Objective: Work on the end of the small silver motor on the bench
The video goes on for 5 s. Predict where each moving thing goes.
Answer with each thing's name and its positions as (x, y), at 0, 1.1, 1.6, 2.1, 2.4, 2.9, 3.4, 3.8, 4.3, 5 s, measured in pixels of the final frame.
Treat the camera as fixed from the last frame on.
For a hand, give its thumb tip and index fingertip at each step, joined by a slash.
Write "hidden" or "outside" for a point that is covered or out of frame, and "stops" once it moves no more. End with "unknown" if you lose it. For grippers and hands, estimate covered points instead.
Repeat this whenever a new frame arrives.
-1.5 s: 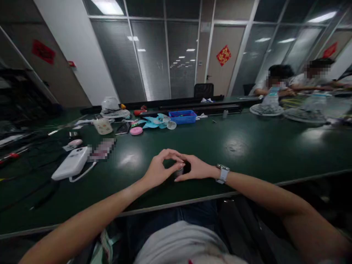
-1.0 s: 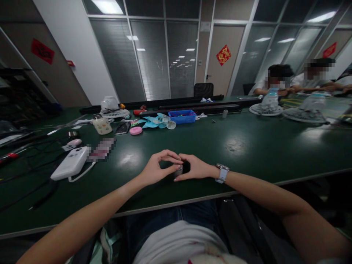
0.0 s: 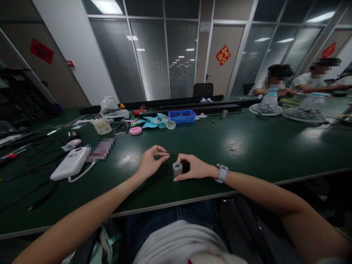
left hand: (169, 156)/(166, 152) (179, 163)/(173, 156) (179, 163)/(175, 157) (181, 165)/(177, 159) (180, 166)/(179, 153) (179, 167)/(176, 153) (178, 165)/(176, 154) stops

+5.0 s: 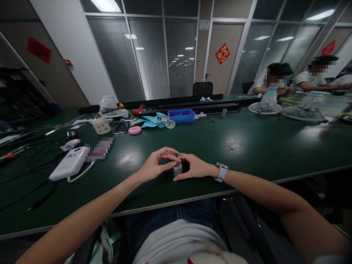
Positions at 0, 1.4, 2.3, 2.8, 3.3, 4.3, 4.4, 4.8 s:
left hand: (177, 164)/(178, 154) (166, 153)/(161, 151) (179, 163)/(173, 154) (180, 164)/(176, 156) (181, 165)/(179, 157) (179, 165)/(175, 155) (178, 164)/(174, 155) (180, 166)/(179, 156)

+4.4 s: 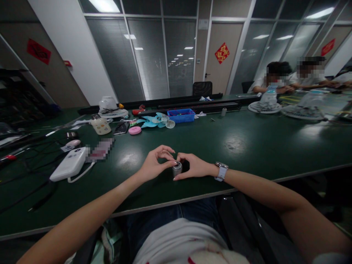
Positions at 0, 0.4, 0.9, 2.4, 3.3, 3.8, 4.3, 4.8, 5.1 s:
left hand: (177, 163)/(174, 154) (180, 165)/(179, 155) (175, 158)/(175, 154) (177, 164)/(177, 155) (169, 160)/(166, 156) (172, 160)/(172, 155) (178, 161)/(175, 156) (179, 163)/(176, 158) (180, 164)/(178, 160)

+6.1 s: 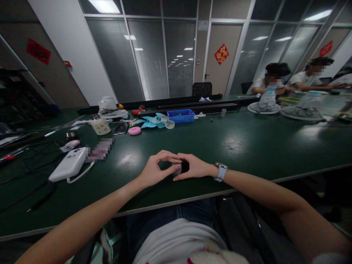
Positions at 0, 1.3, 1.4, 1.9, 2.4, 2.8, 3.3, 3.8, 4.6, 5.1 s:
left hand: (177, 167)/(180, 162) (169, 156)/(168, 150) (168, 160)/(168, 152) (172, 157)/(170, 151) (178, 165)/(176, 157) (178, 164)/(174, 154) (178, 165)/(174, 155) (178, 165)/(178, 159) stops

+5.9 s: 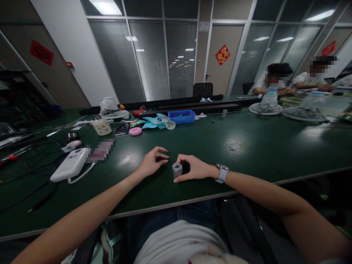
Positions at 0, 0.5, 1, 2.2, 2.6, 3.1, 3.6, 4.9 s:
left hand: (168, 161)/(167, 152) (170, 162)/(168, 153) (173, 153)/(172, 153) (184, 180)/(183, 166) (185, 180)/(180, 172) (185, 180)/(184, 167) (185, 179)/(184, 166) (185, 180)/(184, 169)
right hand: (177, 185)/(178, 169) (175, 164)/(170, 152) (174, 157)/(171, 149) (175, 169)/(173, 162) (173, 171)/(175, 159) (175, 170)/(173, 163) (175, 168)/(173, 162) (185, 163)/(183, 157)

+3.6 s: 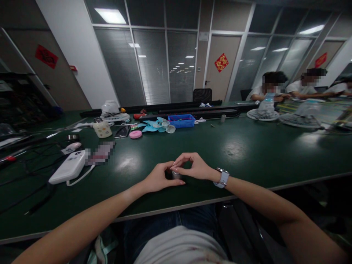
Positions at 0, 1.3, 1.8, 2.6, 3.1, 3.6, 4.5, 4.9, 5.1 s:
right hand: (175, 172)/(173, 166) (184, 166)/(182, 160) (178, 171)/(180, 164) (175, 172)/(171, 165) (179, 172)/(173, 166) (175, 169)/(173, 164) (175, 170)/(172, 168) (173, 171)/(177, 171) (173, 171)/(178, 172)

